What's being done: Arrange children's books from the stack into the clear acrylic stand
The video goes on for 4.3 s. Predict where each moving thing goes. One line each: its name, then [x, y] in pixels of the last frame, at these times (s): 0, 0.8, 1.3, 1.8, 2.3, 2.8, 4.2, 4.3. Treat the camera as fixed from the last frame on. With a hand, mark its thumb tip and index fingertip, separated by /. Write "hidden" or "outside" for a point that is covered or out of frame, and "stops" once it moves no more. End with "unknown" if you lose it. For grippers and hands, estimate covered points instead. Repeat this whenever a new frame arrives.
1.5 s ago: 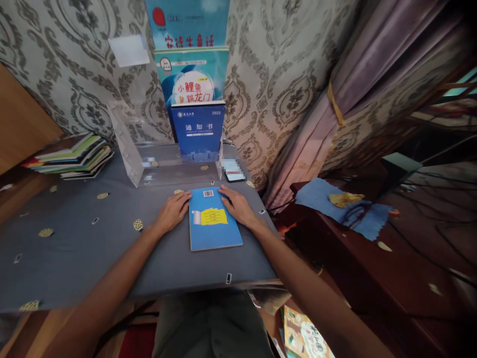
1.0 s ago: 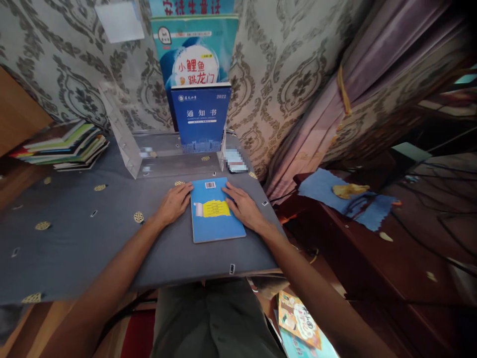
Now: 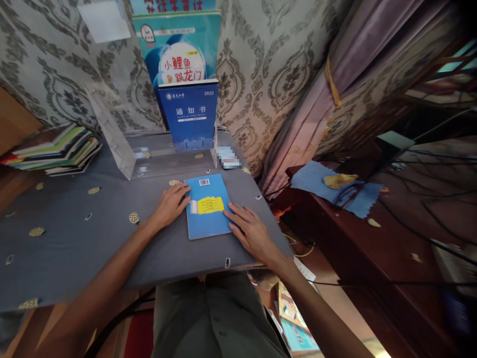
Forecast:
blue book with yellow heart: [209, 206] [210, 204] [208, 213] [206, 214] [207, 230] [206, 215] [198, 213] [198, 213]
left hand: [189, 196]/[192, 189] [217, 239]/[219, 223] [213, 242]/[211, 233] [222, 269]/[215, 230] [203, 268]/[210, 249] [182, 233]/[187, 228] [204, 178]/[208, 178] [201, 178]/[206, 177]
right hand: [231, 223]/[221, 211] [239, 245]/[227, 237] [222, 278]/[208, 268] [227, 208]/[221, 197] [230, 244]/[227, 212] [236, 217]/[228, 203] [216, 223]/[227, 228] [218, 222]/[228, 228]

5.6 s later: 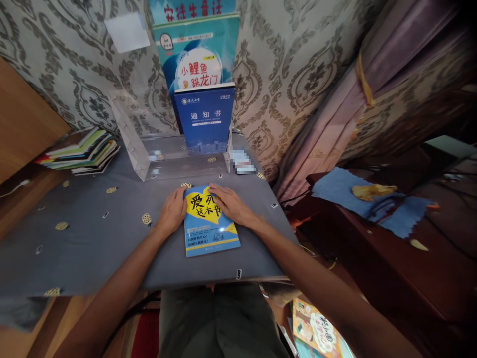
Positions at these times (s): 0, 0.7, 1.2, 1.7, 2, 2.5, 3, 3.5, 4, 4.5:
blue book with yellow heart: [209, 219] [208, 218] [208, 218] [209, 217] [209, 217] [194, 220] stops
left hand: [184, 199]/[189, 189] [185, 200]/[190, 189] [209, 221]/[209, 208] [231, 250]/[226, 223] [218, 224]/[215, 207] [193, 216]/[202, 207] [220, 206]/[216, 193] [219, 203]/[217, 195] stops
right hand: [215, 200]/[206, 192] [230, 249]/[220, 227] [233, 246]/[225, 224] [239, 225]/[230, 214] [223, 189]/[217, 181] [226, 179]/[219, 183] [231, 177]/[223, 182] [230, 177]/[224, 183] [234, 175]/[225, 175] [236, 175]/[225, 174]

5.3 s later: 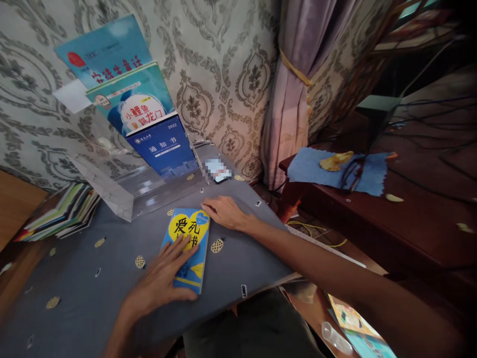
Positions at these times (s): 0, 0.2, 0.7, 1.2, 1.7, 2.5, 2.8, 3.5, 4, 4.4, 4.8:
blue book with yellow heart: [183, 249] [183, 248] [185, 238] stops
left hand: [194, 289]/[198, 244] [189, 287]/[193, 252] [203, 264]/[200, 240] [200, 260]/[200, 244] [199, 260]/[201, 244] [179, 231]/[181, 221] [173, 221]/[174, 212] [174, 222]/[176, 212] stops
right hand: [203, 206]/[204, 210] [204, 204]/[202, 207] [194, 202]/[189, 203] [199, 226]/[193, 229] [200, 232]/[198, 242] [190, 232]/[185, 224] [186, 219]/[183, 208] [187, 221]/[183, 206] [187, 221]/[184, 207] [190, 221]/[185, 208] [193, 218]/[188, 209]

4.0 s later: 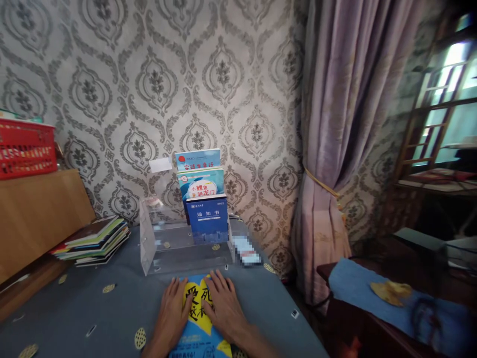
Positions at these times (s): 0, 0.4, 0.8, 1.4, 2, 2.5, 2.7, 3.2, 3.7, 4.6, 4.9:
blue book with yellow heart: [198, 323] [198, 323] [198, 323] [198, 323] [196, 329] [195, 312] [192, 298] [199, 291] [203, 278] [210, 224] [214, 217]
left hand: [187, 295]/[187, 280] [188, 295]/[189, 280] [190, 296]/[189, 280] [188, 296]/[185, 278] [181, 286]/[183, 284] [176, 272]/[175, 269] [175, 272]/[175, 264] [183, 291]/[181, 265] [186, 277]/[185, 258] [194, 227]/[187, 212] [197, 219]/[190, 205]
right hand: [204, 300]/[203, 279] [205, 301]/[202, 281] [208, 299]/[205, 283] [209, 302]/[209, 285] [206, 304]/[206, 283] [206, 284]/[204, 282] [207, 293]/[206, 290] [218, 294]/[211, 280] [220, 278]/[211, 263] [224, 225]/[220, 216] [227, 217]/[222, 208]

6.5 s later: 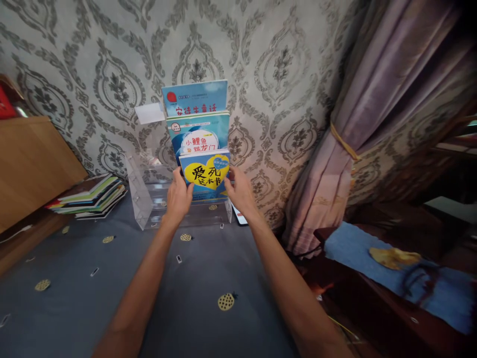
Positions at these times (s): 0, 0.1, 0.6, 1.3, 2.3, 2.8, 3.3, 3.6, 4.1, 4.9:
left hand: [191, 184]/[185, 169] [191, 185]/[186, 170] [191, 186]/[185, 168] [188, 185]/[186, 169] [186, 187]/[188, 180] [188, 188]/[190, 175] [186, 190]/[189, 175] [164, 184]/[171, 172] [168, 189]/[177, 174] [168, 182]/[176, 168]
right hand: [226, 180]/[222, 170] [228, 179]/[223, 171] [229, 179]/[224, 183] [228, 181]/[224, 182] [228, 181]/[223, 178] [222, 179]/[223, 165] [220, 181]/[222, 165] [222, 181]/[223, 168] [220, 184]/[221, 172] [228, 176]/[232, 164]

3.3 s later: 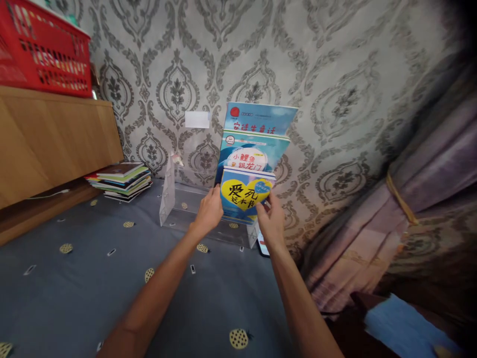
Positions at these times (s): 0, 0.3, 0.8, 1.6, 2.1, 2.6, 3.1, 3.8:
left hand: [217, 199]/[223, 185] [198, 187]/[207, 177] [200, 193]/[211, 181] [203, 187]/[215, 176] [204, 187]/[214, 181] [186, 194]/[191, 190] [138, 215]/[142, 213] [144, 212]/[148, 211]
right hand: [257, 201]/[261, 186] [259, 203]/[261, 189] [257, 205]/[259, 193] [270, 200]/[275, 188] [210, 246]/[199, 246] [181, 274]/[182, 259] [182, 273]/[182, 260] [185, 270]/[180, 258]

